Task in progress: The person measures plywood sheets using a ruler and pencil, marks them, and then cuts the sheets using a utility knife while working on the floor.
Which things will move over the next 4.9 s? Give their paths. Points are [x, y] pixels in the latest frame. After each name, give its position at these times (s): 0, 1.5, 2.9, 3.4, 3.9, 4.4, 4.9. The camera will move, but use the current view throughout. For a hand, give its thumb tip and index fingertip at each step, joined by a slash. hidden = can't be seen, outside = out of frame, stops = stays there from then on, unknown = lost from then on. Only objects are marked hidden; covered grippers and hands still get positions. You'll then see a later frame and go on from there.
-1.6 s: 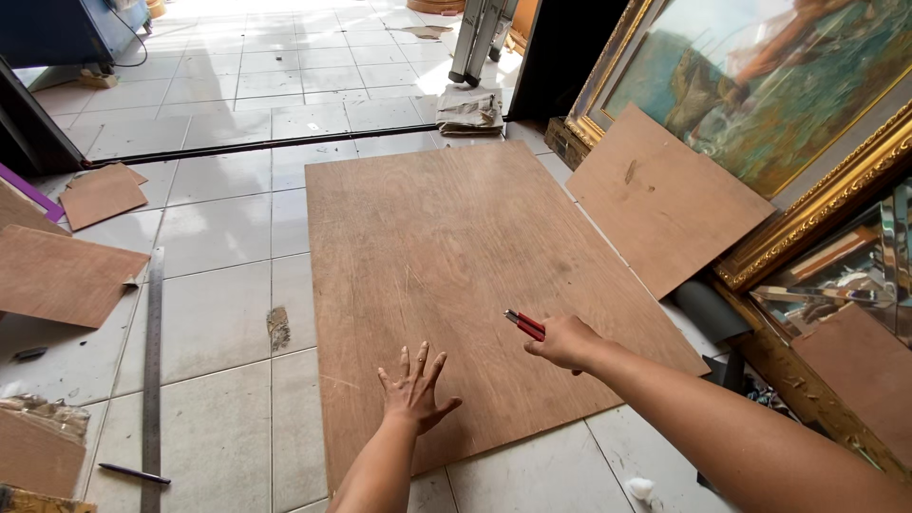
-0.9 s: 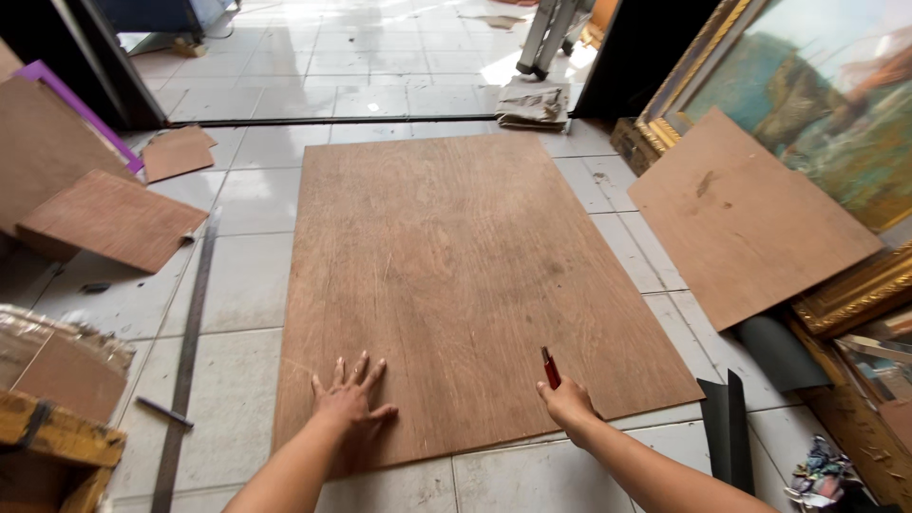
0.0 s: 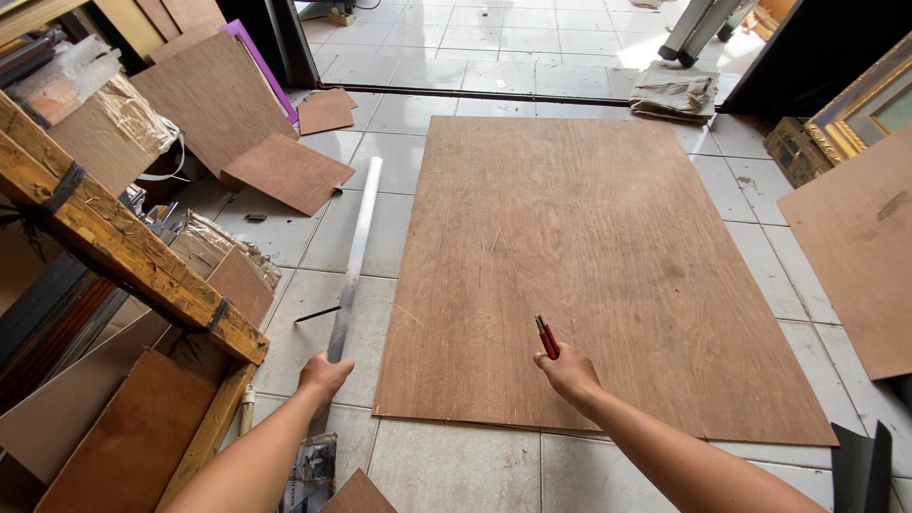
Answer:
red utility knife: [547, 339] [656, 330] [594, 274] [636, 168] [638, 156] [643, 152] [634, 167]
long steel ruler: [352, 278] [648, 274] [609, 253] stops
black pencil: [318, 313] [344, 290] [556, 246] [589, 201] [616, 164] [639, 132] [639, 126]
left hand: [353, 364]/[342, 363] [353, 308]/[349, 283] [546, 274]/[541, 271] unknown
right hand: [535, 359]/[545, 364] [645, 341]/[662, 331] [591, 287]/[601, 280] [634, 177]/[643, 172] [639, 172]/[649, 164] [640, 168]/[649, 161] [634, 184]/[641, 178]

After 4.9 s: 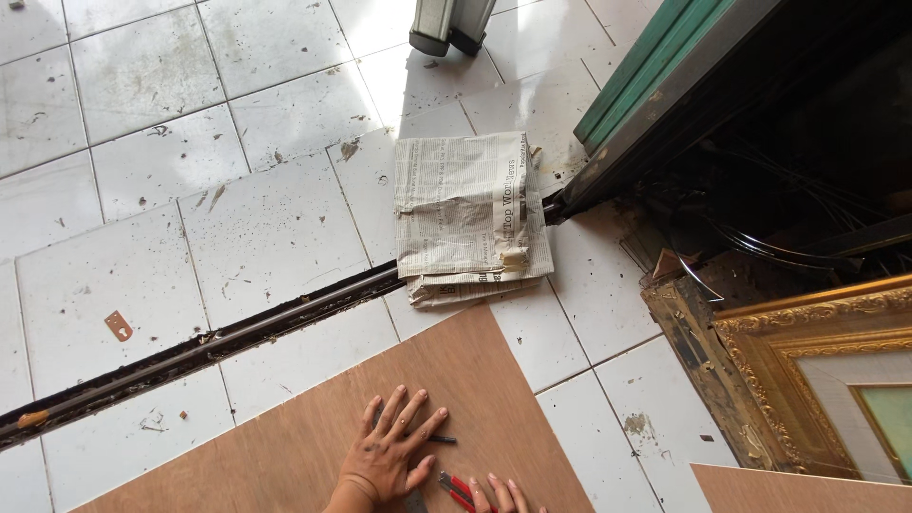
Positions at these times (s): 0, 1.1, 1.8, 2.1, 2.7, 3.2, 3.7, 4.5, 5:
red utility knife: [457, 492] [491, 483] outside outside outside outside outside hidden hidden
long steel ruler: [415, 503] [415, 503] [415, 503] [415, 503] outside outside outside outside outside
black pencil: [435, 439] [450, 423] outside outside outside outside outside outside outside
left hand: [435, 456]/[446, 409] [447, 450]/[454, 400] outside outside outside outside outside [383, 413]/[406, 373] [428, 474]/[467, 435]
right hand: [469, 496]/[475, 477] [503, 498]/[506, 482] outside outside outside outside outside outside outside

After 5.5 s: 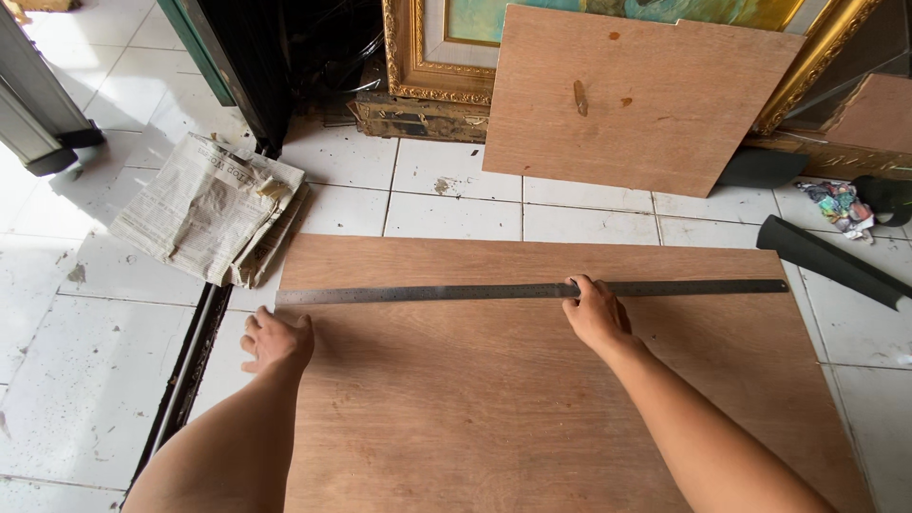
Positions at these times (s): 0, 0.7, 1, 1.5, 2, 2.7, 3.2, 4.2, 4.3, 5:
long steel ruler: [534, 291] [525, 296] [515, 300] [512, 303] [512, 303] [512, 303] [512, 303] [512, 303] [512, 303] [533, 358]
black pencil: [573, 289] [587, 297] [601, 294] [627, 276] [645, 283] [647, 280] [645, 279] [649, 279] [654, 276] [590, 381]
left hand: [309, 318]/[269, 309] [312, 287]/[279, 296] [309, 283]/[255, 296] [307, 281]/[254, 297] [306, 279]/[252, 297] [304, 282]/[264, 298] [303, 282]/[265, 298] [305, 279]/[260, 298] [308, 277]/[255, 296] [307, 417]/[281, 384]
right hand: [570, 302]/[571, 286] [572, 309]/[578, 288] [582, 305]/[598, 278] [614, 265]/[608, 265] [620, 267]/[615, 283] [620, 268]/[622, 291] [618, 268]/[621, 289] [620, 266]/[620, 289] [628, 263]/[621, 273] [565, 366]/[571, 357]

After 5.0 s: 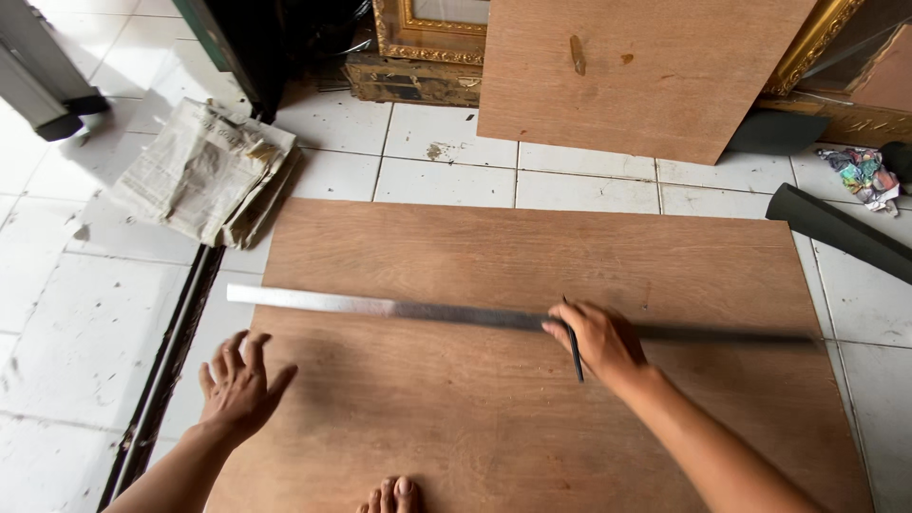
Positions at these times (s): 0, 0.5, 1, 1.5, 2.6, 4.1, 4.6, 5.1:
long steel ruler: [520, 321] [545, 376] [549, 326] [551, 323] outside outside stops
black pencil: [573, 342] [581, 398] [578, 344] [582, 341] outside outside [635, 498] [632, 483]
left hand: [296, 368]/[273, 337] [295, 438]/[296, 406] [239, 505]/[240, 470] [254, 439]/[231, 428] [261, 453]/[210, 461] [265, 455]/[208, 469] stops
right hand: [550, 327]/[557, 319] [551, 391]/[566, 374] [550, 339]/[567, 321] [555, 337]/[571, 319] outside/[584, 489] [620, 491]/[599, 475] [613, 478]/[609, 463] [608, 467]/[593, 463]

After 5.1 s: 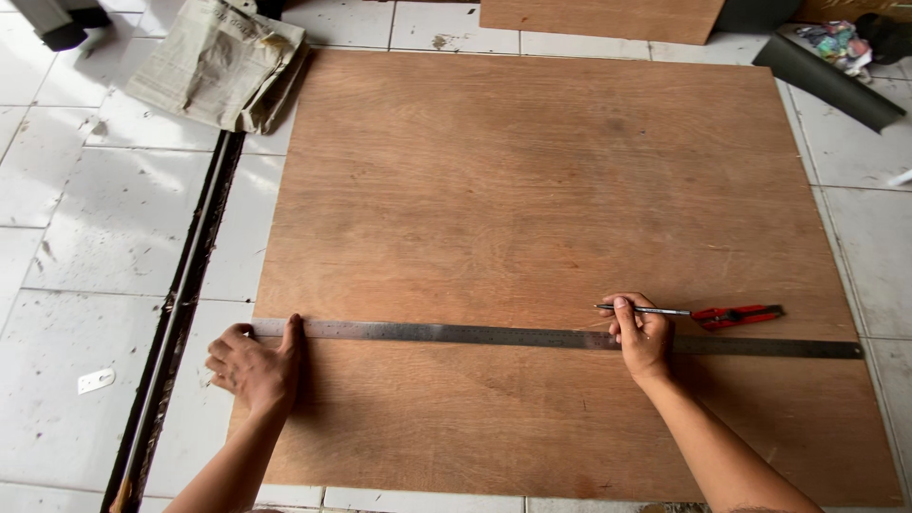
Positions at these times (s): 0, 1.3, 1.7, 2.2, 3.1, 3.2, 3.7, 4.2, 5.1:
long steel ruler: [549, 338] [549, 338] [549, 338] [549, 338] [549, 338] [549, 338] [549, 338] [549, 338] [557, 313]
black pencil: [643, 309] [653, 320] [634, 321] [625, 323] [674, 322] [677, 320] [675, 320] [673, 319] [638, 348]
left hand: [297, 321]/[246, 333] [295, 322]/[245, 333] [295, 323]/[245, 334] [294, 321]/[245, 334] [294, 320]/[244, 333] [294, 319]/[244, 333] [294, 320]/[244, 333] [293, 317]/[242, 333] [451, 322]/[429, 267]
right hand: [621, 299]/[606, 301] [623, 298]/[617, 319] [602, 298]/[596, 317] [593, 302]/[593, 320] [649, 298]/[646, 325] [655, 294]/[649, 323] [649, 295]/[647, 325] [648, 297]/[646, 321] [602, 336]/[623, 322]

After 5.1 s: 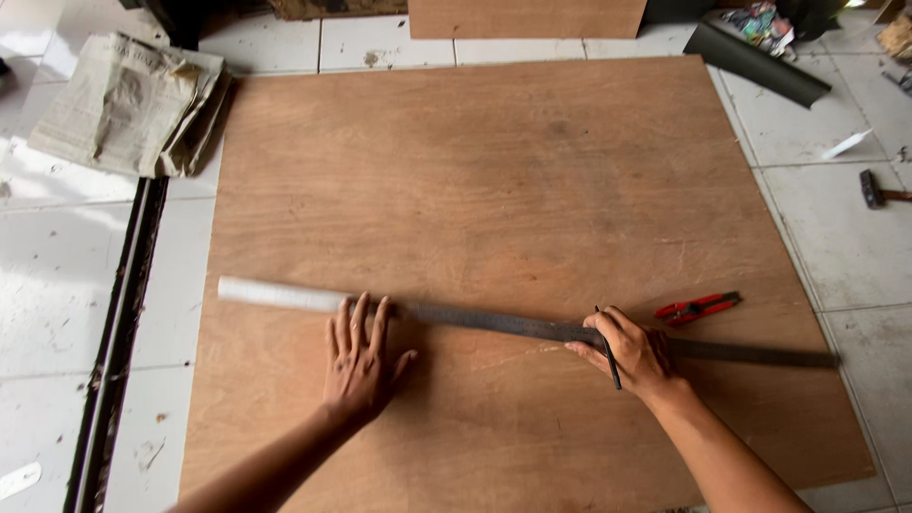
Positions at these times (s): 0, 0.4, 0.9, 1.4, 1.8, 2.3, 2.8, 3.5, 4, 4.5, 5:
red utility knife: [698, 306] [698, 306] [698, 306] [698, 306] [698, 306] [698, 306] [698, 306] [698, 306] [708, 313] [667, 394] [649, 452]
long steel ruler: [520, 326] [565, 224] [572, 226] [587, 289] [587, 289] [587, 289] [587, 289] [587, 289] [587, 289] [556, 250] [542, 249]
black pencil: [607, 348] [587, 263] [610, 292] [647, 270] [677, 254] [717, 232] stops
small stained plywood panel: [527, 16] [527, 16] [527, 16] [527, 16] [527, 16] outside outside outside stops
left hand: [412, 353]/[381, 299] [487, 268]/[464, 186] [514, 282]/[478, 196] [506, 218]/[498, 191] [513, 204]/[524, 185] [492, 169]/[496, 133] [481, 177]/[496, 132] [485, 168]/[504, 124] [517, 165]/[520, 135] [520, 172]/[546, 136] [522, 169]/[540, 138]
right hand: [568, 344]/[587, 327] [568, 252]/[582, 229] [594, 279]/[608, 260] [626, 273]/[631, 250] [642, 181]/[616, 165] [584, 56]/[580, 66] outside [680, 177]/[674, 206] [691, 322]/[692, 323] [669, 394]/[673, 395] [633, 442]/[657, 442]

